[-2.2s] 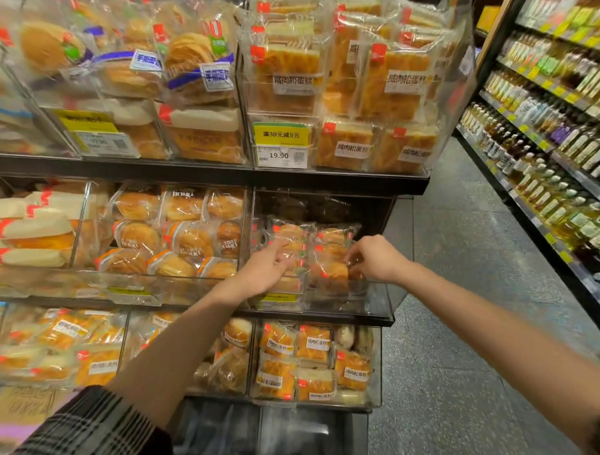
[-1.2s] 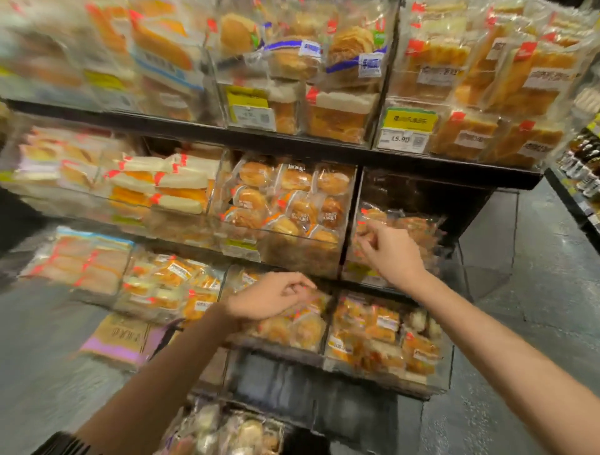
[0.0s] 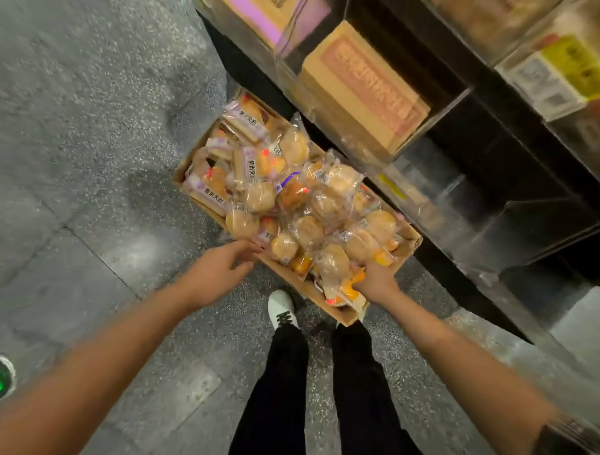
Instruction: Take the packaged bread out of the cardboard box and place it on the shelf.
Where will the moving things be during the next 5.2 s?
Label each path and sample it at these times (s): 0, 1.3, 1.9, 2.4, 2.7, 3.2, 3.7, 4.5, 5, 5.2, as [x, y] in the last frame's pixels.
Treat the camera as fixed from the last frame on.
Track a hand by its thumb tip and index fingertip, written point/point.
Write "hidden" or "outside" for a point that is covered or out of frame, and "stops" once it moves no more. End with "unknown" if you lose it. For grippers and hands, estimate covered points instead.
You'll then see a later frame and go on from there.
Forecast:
round bread packet with blue stripe: [333, 263] [323, 232] [299, 230] [355, 193] outside hidden hidden hidden hidden hidden
round bread packet with blue stripe: [380, 225] [380, 225] [376, 228] [459, 227] hidden hidden hidden hidden hidden hidden
left hand: [252, 262]/[266, 252] [322, 252]/[315, 229] [307, 244]/[288, 234] [371, 206]/[340, 184] outside/[588, 25] unknown
right hand: [353, 284]/[358, 265] [341, 247]/[327, 252] [372, 234]/[387, 226] [470, 251]/[479, 227] unknown

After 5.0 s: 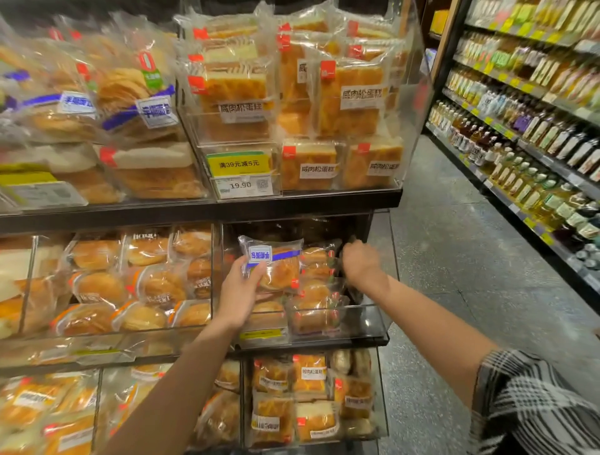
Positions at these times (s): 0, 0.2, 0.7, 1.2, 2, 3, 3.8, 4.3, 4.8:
round bread packet with blue stripe: [274, 265] [278, 267] [276, 273] [363, 273] [358, 308] hidden hidden hidden hidden
round bread packet with blue stripe: [359, 247] [357, 252] [352, 266] [352, 266] [352, 266] hidden hidden hidden hidden
left hand: [265, 264]/[257, 254] [266, 263]/[262, 259] [254, 254]/[274, 268] [268, 267]/[281, 279] [272, 275]/[281, 276] outside outside outside outside
right hand: [352, 255]/[349, 248] [318, 254]/[313, 236] [303, 306]/[295, 275] [364, 249]/[366, 230] [350, 287]/[358, 277] outside outside outside outside

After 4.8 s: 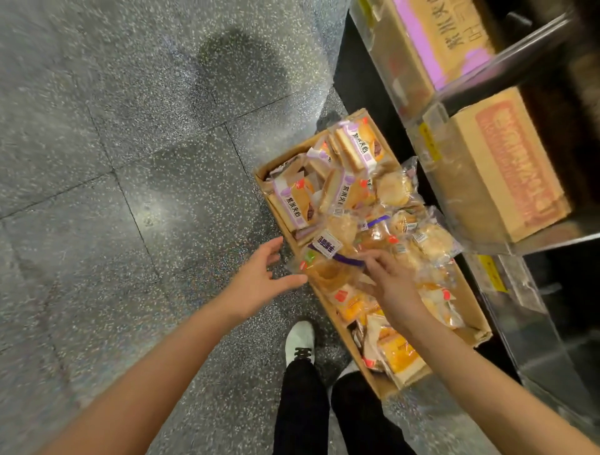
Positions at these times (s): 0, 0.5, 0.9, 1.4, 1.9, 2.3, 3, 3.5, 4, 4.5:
round bread packet with blue stripe: [328, 263] [300, 268] [294, 287] [301, 288] outside hidden hidden hidden hidden hidden
round bread packet with blue stripe: [342, 225] [342, 225] [342, 225] [333, 250] outside hidden hidden hidden hidden hidden
left hand: [311, 278]/[286, 235] [297, 272]/[285, 242] [295, 286]/[280, 257] [295, 286]/[282, 262] [554, 254]/[482, 204] unknown
right hand: [365, 257]/[355, 261] [342, 259]/[339, 222] [356, 253]/[358, 247] [344, 257]/[344, 235] outside unknown

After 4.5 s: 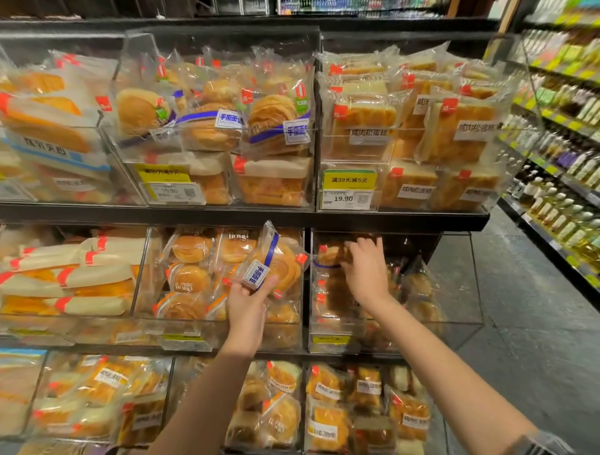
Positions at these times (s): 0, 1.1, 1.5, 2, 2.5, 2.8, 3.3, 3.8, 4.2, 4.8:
round bread packet with blue stripe: [275, 263] [328, 265] [330, 265] [311, 291] stops
left hand: [276, 280]/[261, 268] [288, 280]/[297, 277] [287, 295]/[294, 288] outside outside outside outside outside outside outside
right hand: [344, 260]/[344, 246] [345, 265]/[331, 237] [350, 268]/[344, 237] [161, 426]/[170, 397] outside outside outside outside outside outside

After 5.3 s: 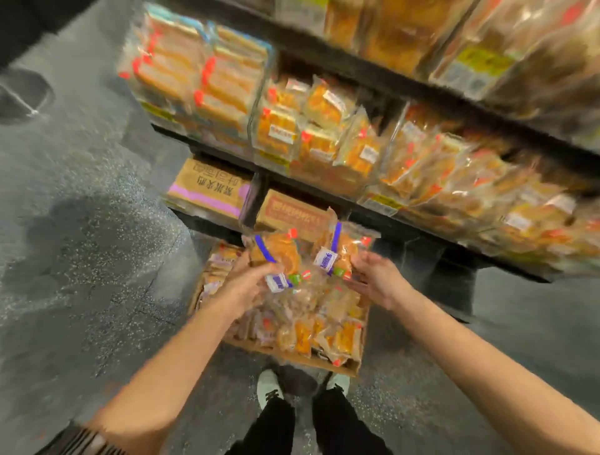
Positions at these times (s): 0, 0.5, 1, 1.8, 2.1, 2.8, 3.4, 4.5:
round bread packet with blue stripe: [278, 258] outside outside outside outside outside outside outside
round bread packet with blue stripe: [341, 250] outside outside outside outside outside outside outside
left hand: [287, 271]/[281, 251] [576, 45]/[586, 32] outside outside outside outside outside outside
right hand: [351, 258]/[349, 258] outside outside outside outside outside outside outside

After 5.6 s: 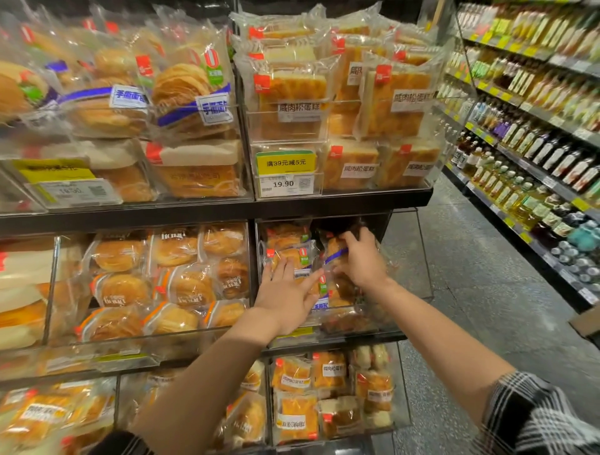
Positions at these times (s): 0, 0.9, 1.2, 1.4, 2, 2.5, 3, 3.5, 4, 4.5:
round bread packet with blue stripe: [314, 286] [299, 294] [299, 294] [299, 294] hidden hidden hidden hidden hidden hidden
left hand: [318, 290]/[323, 263] [254, 338]/[271, 330] outside outside outside outside outside outside outside outside
right hand: [333, 265]/[342, 234] [340, 276]/[339, 265] [194, 428]/[194, 418] outside outside outside outside outside outside outside

